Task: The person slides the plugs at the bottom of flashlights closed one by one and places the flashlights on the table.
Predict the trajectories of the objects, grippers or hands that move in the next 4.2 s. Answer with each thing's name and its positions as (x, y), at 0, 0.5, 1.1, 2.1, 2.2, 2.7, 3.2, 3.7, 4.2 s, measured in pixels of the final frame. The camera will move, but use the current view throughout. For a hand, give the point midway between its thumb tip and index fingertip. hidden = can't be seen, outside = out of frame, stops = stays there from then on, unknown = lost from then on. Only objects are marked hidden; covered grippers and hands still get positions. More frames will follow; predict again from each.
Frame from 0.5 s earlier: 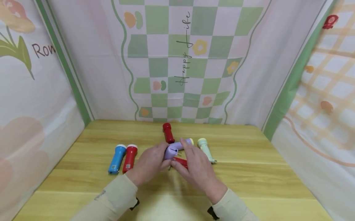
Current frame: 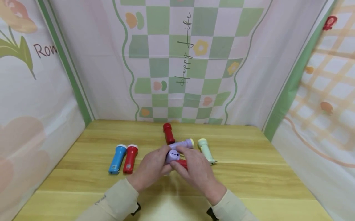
purple flashlight with pale yellow rim: (171, 158) (172, 162) (173, 167) (172, 166) stops

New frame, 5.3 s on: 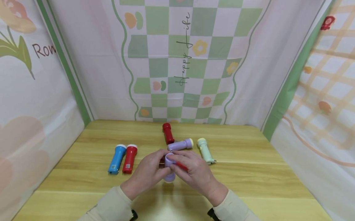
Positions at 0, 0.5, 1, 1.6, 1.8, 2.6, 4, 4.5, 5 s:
purple flashlight with pale yellow rim: (170, 167) (170, 166) (170, 166) (169, 165) (169, 164) (169, 162) (168, 162) (167, 158) (166, 158)
left hand: (182, 161) (181, 161) (181, 161) (181, 160) (181, 161) (180, 163) (175, 155) (174, 151) (172, 151)

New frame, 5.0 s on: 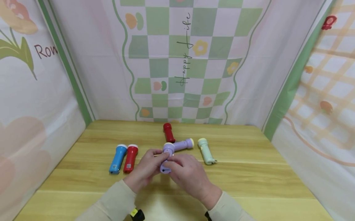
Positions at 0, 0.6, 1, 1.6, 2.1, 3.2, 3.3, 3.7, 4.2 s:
purple flashlight with pale yellow rim: (167, 158) (162, 155) (155, 152) (148, 154) (147, 157) (144, 158) stops
left hand: (173, 151) (169, 150) (162, 148) (154, 149) (155, 152) (154, 156) (154, 156) stops
right hand: (174, 166) (178, 161) (184, 156) stops

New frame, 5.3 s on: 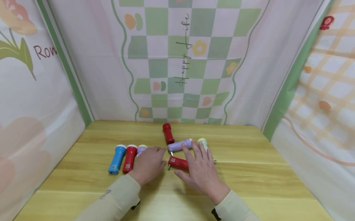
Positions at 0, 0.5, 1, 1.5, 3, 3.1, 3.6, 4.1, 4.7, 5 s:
red flashlight with white rim: (180, 164) (180, 164) (182, 164) (183, 165) (179, 164) (178, 163) (172, 160) (171, 158) stops
left hand: (173, 156) (186, 159) (189, 160) (191, 162) (182, 166) (180, 166) (178, 160) (178, 159) (177, 156) (178, 155)

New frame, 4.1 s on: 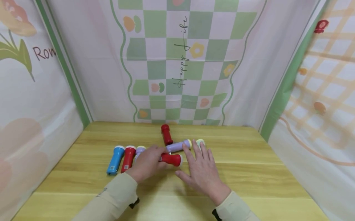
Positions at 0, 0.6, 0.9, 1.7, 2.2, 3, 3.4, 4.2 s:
left hand: (177, 159) (176, 157) (176, 156) (173, 154) (175, 155) (180, 160) (181, 161) (184, 154)
right hand: (188, 157) (186, 158) (186, 158) (185, 158) (185, 158) (181, 164) stops

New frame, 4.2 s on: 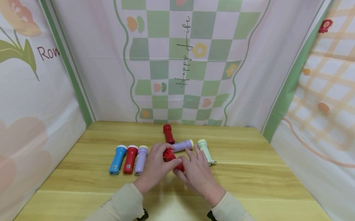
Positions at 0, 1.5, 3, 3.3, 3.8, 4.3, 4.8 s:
red flashlight with white rim: (174, 161) (167, 159) (169, 164) (170, 164) (171, 165) stops
left hand: (186, 154) (177, 149) (181, 154) (181, 155) (183, 156) (183, 159) (182, 160)
right hand: (183, 165) (186, 157) (183, 155) (183, 154) (182, 155) (180, 157) (179, 160)

